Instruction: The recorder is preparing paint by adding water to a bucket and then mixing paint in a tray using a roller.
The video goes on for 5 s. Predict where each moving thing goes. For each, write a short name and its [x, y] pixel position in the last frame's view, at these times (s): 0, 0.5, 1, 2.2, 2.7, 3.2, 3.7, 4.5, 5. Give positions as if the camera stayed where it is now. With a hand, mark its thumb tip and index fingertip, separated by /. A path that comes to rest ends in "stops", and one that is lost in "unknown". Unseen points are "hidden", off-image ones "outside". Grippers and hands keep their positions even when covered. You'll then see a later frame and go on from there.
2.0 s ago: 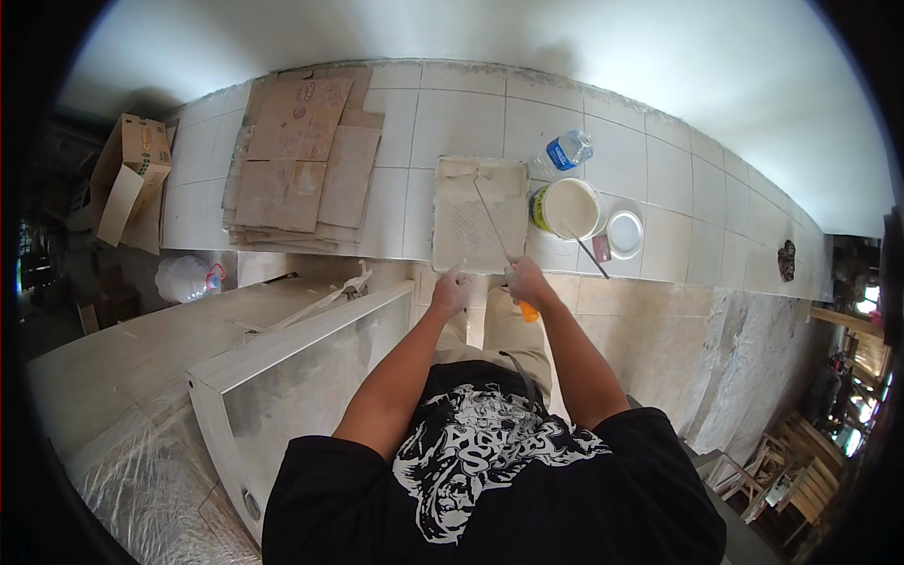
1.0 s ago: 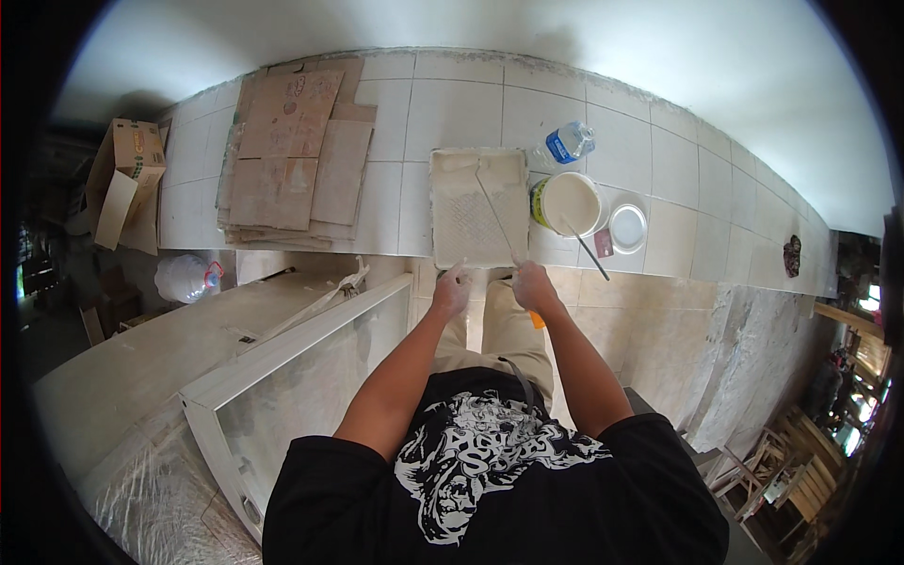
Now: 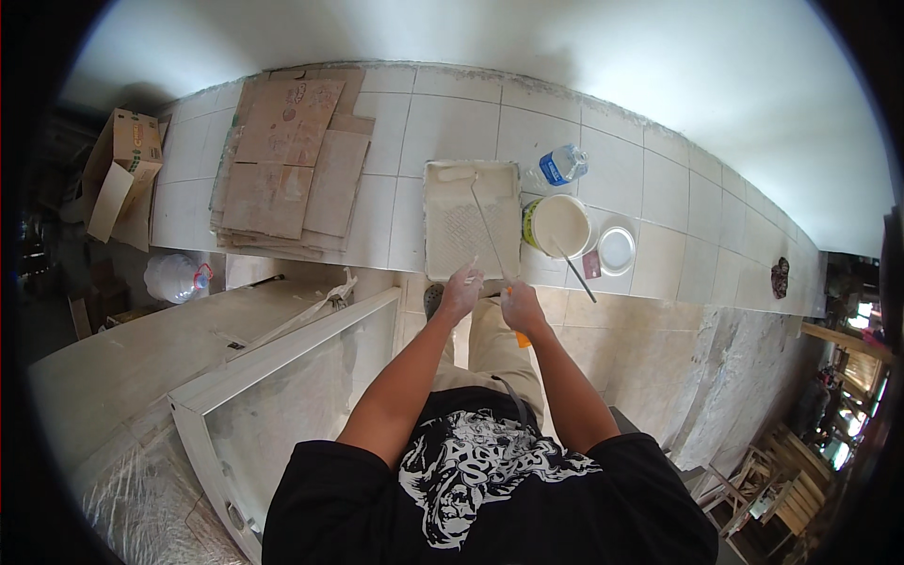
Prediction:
paint roller with orange handle: [490, 237] [484, 228] [509, 240] [484, 236] [476, 227] [481, 230] [485, 226] [484, 227] [477, 229]
left hand: [482, 274]/[474, 259] [476, 278]/[469, 262] [488, 278]/[482, 261] [459, 282]/[458, 264] [452, 279]/[449, 265] [451, 276]/[447, 261] stops
right hand: [504, 291]/[503, 267] [492, 274]/[494, 252] [516, 298]/[518, 276] [497, 300]/[500, 272] [483, 282]/[488, 260] [492, 292]/[493, 264] [494, 288]/[496, 259] [492, 293]/[495, 261] [486, 297]/[490, 263]

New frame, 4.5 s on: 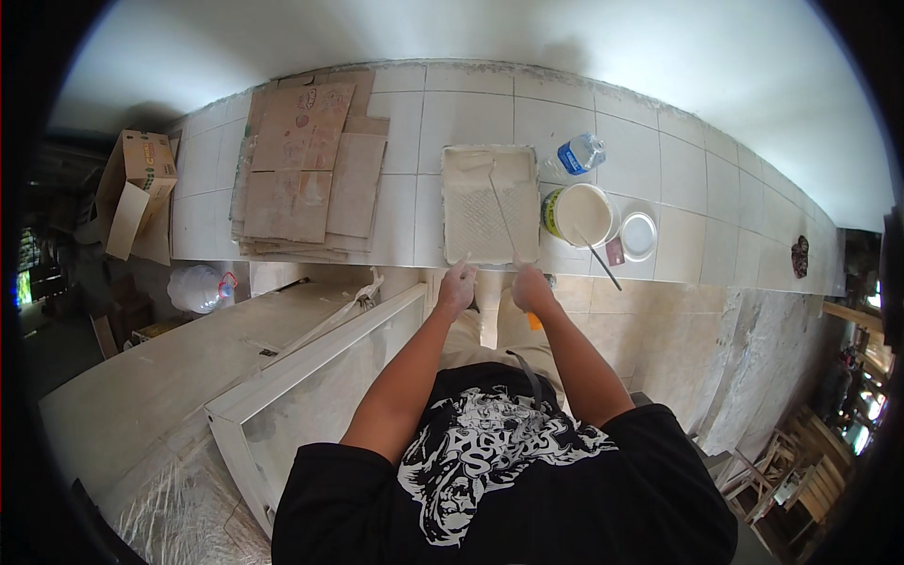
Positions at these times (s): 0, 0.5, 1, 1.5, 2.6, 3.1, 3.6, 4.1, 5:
paint roller with orange handle: [504, 222] [497, 224] [489, 213] [496, 215] [473, 162] stops
plastic water bottle with blue label: [578, 155] [578, 155] [578, 155] [578, 155] [560, 157] [514, 225] [513, 256] [498, 246] [490, 232]
rectangular paint tray: [490, 205] [487, 204] [479, 193] [480, 191] [482, 180] stops
left hand: [472, 270]/[466, 256] [471, 269]/[465, 254] [482, 273]/[477, 260] [501, 249]/[496, 234] [567, 159]/[556, 133] [533, 209]/[518, 178] [515, 223]/[504, 200] [493, 198]/[487, 189] [481, 179]/[473, 180]
right hand: [516, 286]/[517, 255] [511, 291]/[512, 257] [510, 291]/[509, 255] [521, 263]/[520, 230] [618, 207]/[615, 194] [534, 208]/[532, 208] [537, 259]/[518, 259] [525, 264]/[506, 267] [514, 251]/[497, 260]

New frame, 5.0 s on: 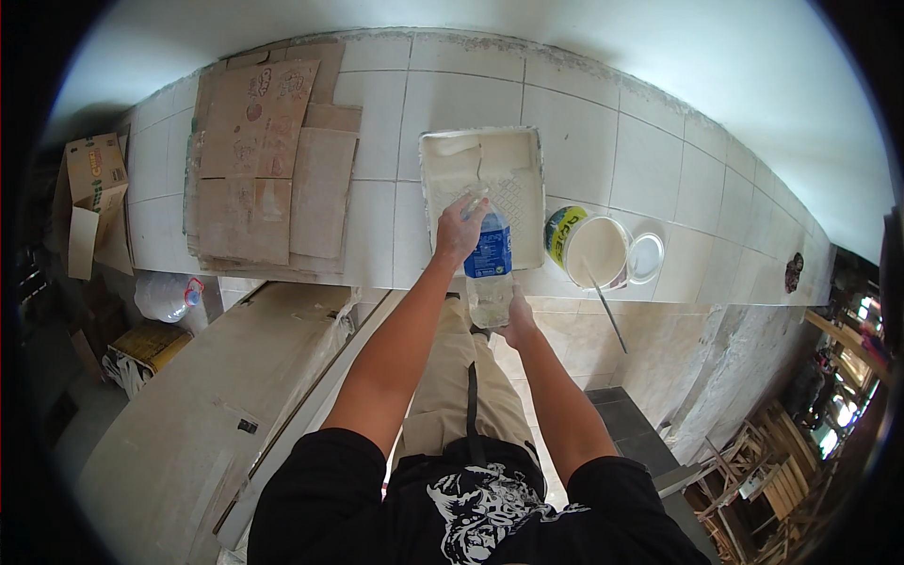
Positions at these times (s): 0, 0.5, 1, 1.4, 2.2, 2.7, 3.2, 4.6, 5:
plastic water bottle with blue label: [489, 260] [492, 257] [495, 255] [492, 261] [490, 269] [495, 270] [497, 271] [598, 189] [606, 192]
left hand: [484, 202]/[472, 197] [486, 194]/[475, 192] [486, 193]/[473, 192] [484, 198]/[470, 195] [477, 210]/[463, 205] [481, 209]/[468, 209] [482, 208]/[470, 207] [605, 202]/[607, 174] [613, 200]/[615, 177]
right hand: [514, 282]/[493, 285] [516, 274]/[495, 282] [519, 276]/[497, 281] [518, 278]/[496, 285] [516, 288]/[491, 294] [522, 287]/[500, 293] [523, 287]/[503, 294] [563, 269]/[576, 245] [588, 267]/[601, 245]

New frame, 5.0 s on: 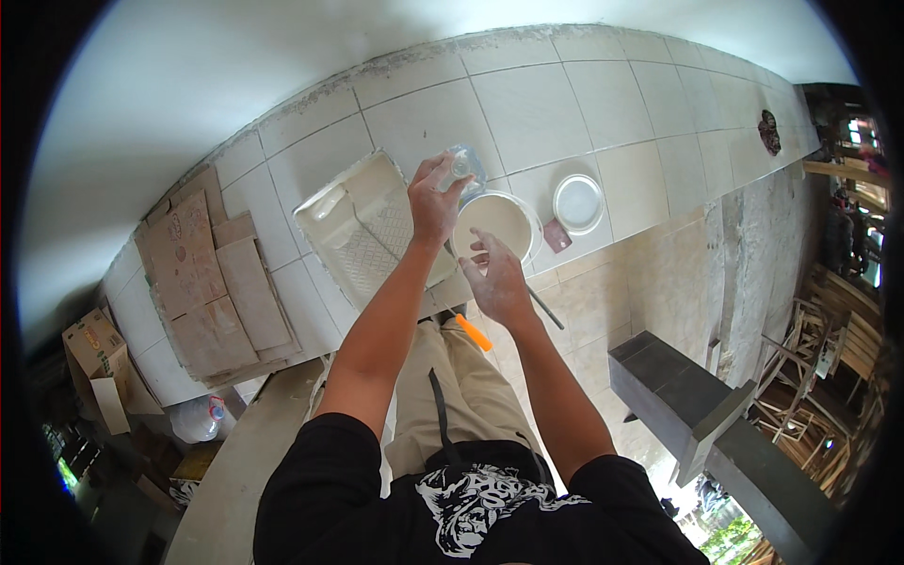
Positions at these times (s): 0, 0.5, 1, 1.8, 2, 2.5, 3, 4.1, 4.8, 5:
paint roller with orange handle: [388, 251] [393, 255] [400, 265] [365, 293] [370, 299] [364, 307] [407, 309] [388, 297] [372, 329] [364, 310]
rectangular paint tray: [367, 233] [367, 233] [367, 233] [369, 263] stops
left hand: [468, 177]/[456, 155] [454, 231]/[429, 197] [420, 330]/[401, 306] [399, 321]/[388, 294] [400, 330]/[392, 303] [399, 333]/[391, 302] [437, 335]/[432, 307] [412, 342]/[404, 316] [403, 342]/[395, 315] [399, 338]/[391, 311]
right hand: [465, 263]/[475, 231] [445, 308]/[444, 288] [449, 315]/[448, 304] [410, 334]/[407, 308] [423, 344]/[420, 314] [414, 355]/[408, 333] [445, 366]/[445, 341] [432, 349]/[429, 323] [425, 379]/[422, 351] [415, 363]/[413, 336]

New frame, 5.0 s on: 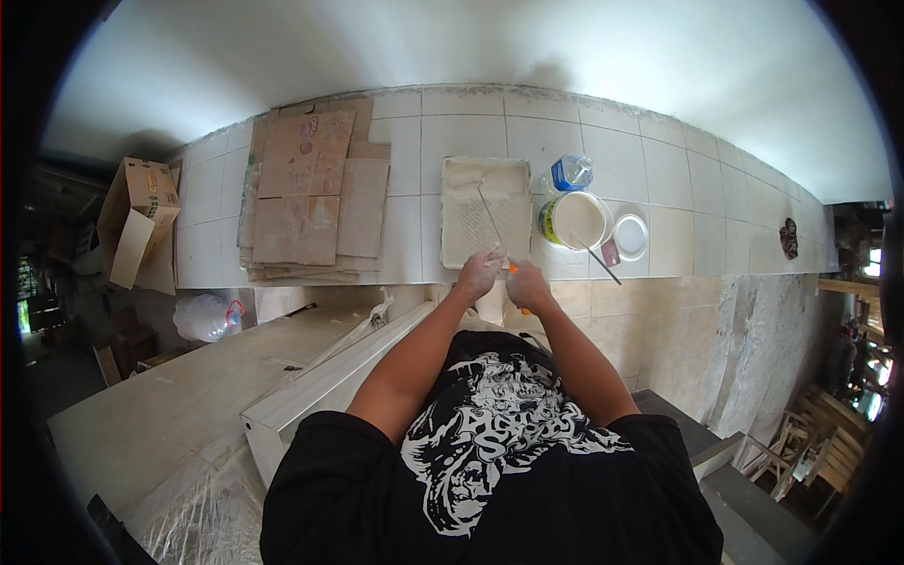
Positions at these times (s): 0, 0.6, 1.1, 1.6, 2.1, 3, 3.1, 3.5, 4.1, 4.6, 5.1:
paint roller with orange handle: [493, 222] [500, 233] [500, 230] [513, 246] [509, 231] [507, 236] [512, 237] [533, 233] [518, 237] [519, 237] [499, 228]
left hand: [498, 263]/[495, 245] [490, 263]/[486, 244] [494, 262]/[487, 246] [498, 262]/[493, 249] [496, 261]/[491, 248] [494, 264]/[492, 248] [492, 263]/[490, 248] [488, 264]/[487, 249] [493, 267]/[491, 252] [487, 273]/[486, 257] [479, 272]/[477, 258]
right hand: [510, 278]/[511, 263] [522, 284]/[521, 276] [524, 282]/[523, 272] [538, 309]/[537, 288] [527, 283]/[527, 266] [522, 286]/[523, 271] [530, 287]/[530, 273] [542, 284]/[546, 269] [529, 287]/[530, 271] [533, 292]/[534, 283] [518, 287]/[518, 274]

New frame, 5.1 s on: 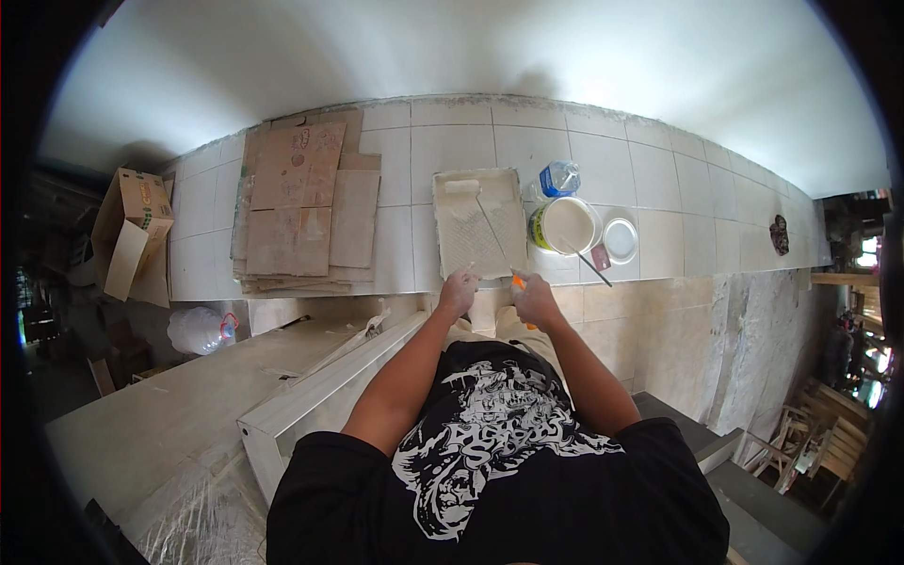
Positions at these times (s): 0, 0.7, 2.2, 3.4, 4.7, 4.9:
paint roller with orange handle: [494, 233] [503, 246] [515, 244] [508, 235] [500, 226] [507, 235]
left hand: [474, 277]/[472, 264] [475, 273]/[473, 258] [480, 275]/[477, 261] [493, 268]/[493, 252] [496, 257]/[492, 239] [497, 261]/[494, 242]
right hand: [514, 291]/[514, 278] [520, 296]/[519, 280] [530, 294]/[532, 280] [526, 285]/[527, 271] [503, 266]/[503, 268] [520, 273]/[517, 275]

